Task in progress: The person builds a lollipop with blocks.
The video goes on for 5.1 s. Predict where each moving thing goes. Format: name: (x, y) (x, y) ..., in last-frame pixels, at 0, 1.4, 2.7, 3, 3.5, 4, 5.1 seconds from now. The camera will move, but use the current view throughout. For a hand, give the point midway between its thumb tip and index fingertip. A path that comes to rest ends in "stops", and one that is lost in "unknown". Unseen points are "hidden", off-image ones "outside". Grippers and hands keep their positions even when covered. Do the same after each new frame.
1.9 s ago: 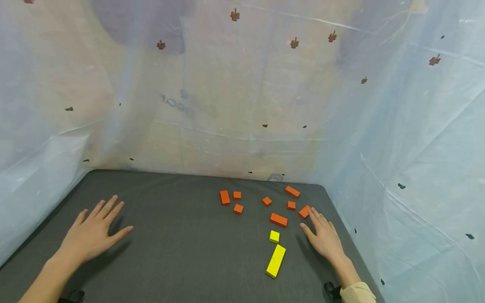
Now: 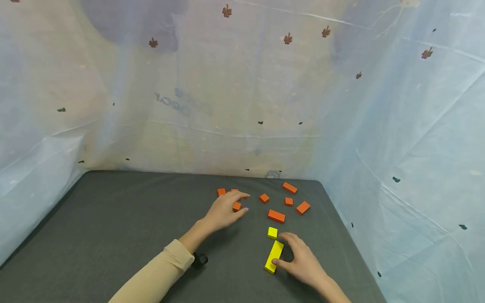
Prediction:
small yellow cube: (272, 233) (273, 232) (247, 217) (230, 212) (209, 214) (206, 221) (206, 227)
long yellow block: (274, 257) (274, 256) (252, 242) (234, 240) (209, 247) (204, 253) (203, 254)
left hand: (246, 205) (271, 237) (244, 222) (227, 217) (206, 219) (203, 225) (203, 229)
right hand: (271, 250) (268, 260) (246, 246) (229, 245) (203, 252) (198, 258) (200, 262)

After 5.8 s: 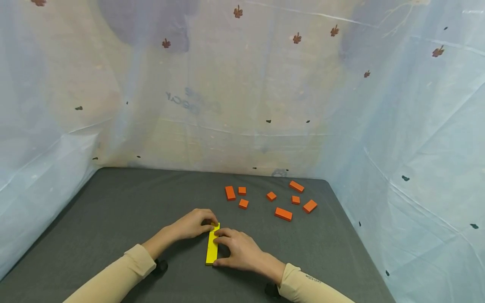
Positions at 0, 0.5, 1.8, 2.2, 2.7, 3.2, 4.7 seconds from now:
orange rectangular block: (230, 193) (230, 193) (230, 193) (229, 192) (230, 193) (229, 192) (217, 216)
left hand: (212, 229) (212, 229) (212, 250) (211, 252) unknown
right hand: (209, 255) (209, 255) (231, 194) (225, 194) (226, 195) (226, 195) (216, 217)

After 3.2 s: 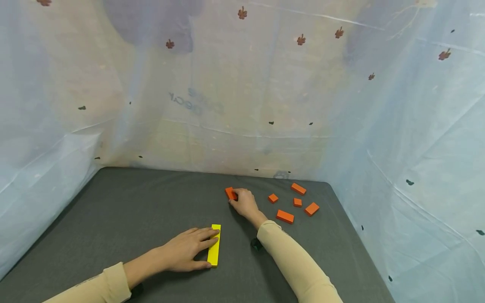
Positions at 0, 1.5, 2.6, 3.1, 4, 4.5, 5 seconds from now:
orange rectangular block: (231, 194) (218, 218) stops
right hand: (227, 196) (217, 219) (216, 222) (216, 222) (241, 204) (241, 206) (237, 204)

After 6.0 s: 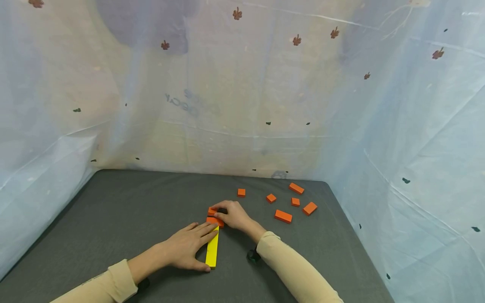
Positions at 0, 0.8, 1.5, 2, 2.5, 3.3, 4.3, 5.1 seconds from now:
small orange cube: (242, 192) (242, 192) (242, 192) (242, 192) (241, 192) (240, 194) (223, 210) (221, 213)
right hand: (209, 212) (208, 213) (211, 209) (230, 191) (238, 192) (238, 194) (221, 211) (220, 213)

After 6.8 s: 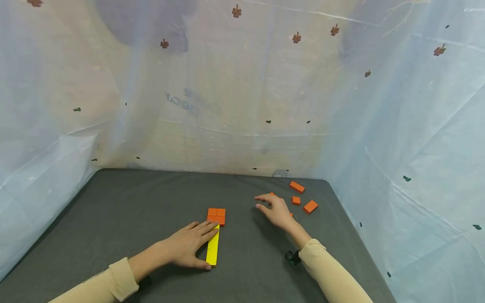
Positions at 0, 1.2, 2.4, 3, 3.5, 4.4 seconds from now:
orange rectangular block: hidden (282, 216) (254, 202) (225, 198) (211, 202) (203, 209)
right hand: (252, 203) (278, 218) (250, 203) (219, 198) (205, 202) (197, 209)

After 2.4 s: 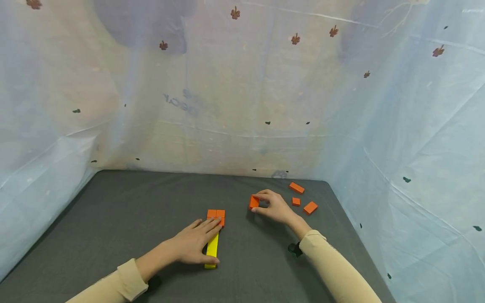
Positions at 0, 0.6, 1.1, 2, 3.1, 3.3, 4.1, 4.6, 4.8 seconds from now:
orange rectangular block: (254, 203) (224, 199) (211, 203) (202, 210) stops
left hand: (218, 243) (218, 247) (213, 255) unknown
right hand: (249, 204) (219, 199) (205, 204) (196, 211) (199, 207) (199, 208) (224, 198) (273, 198) (293, 201)

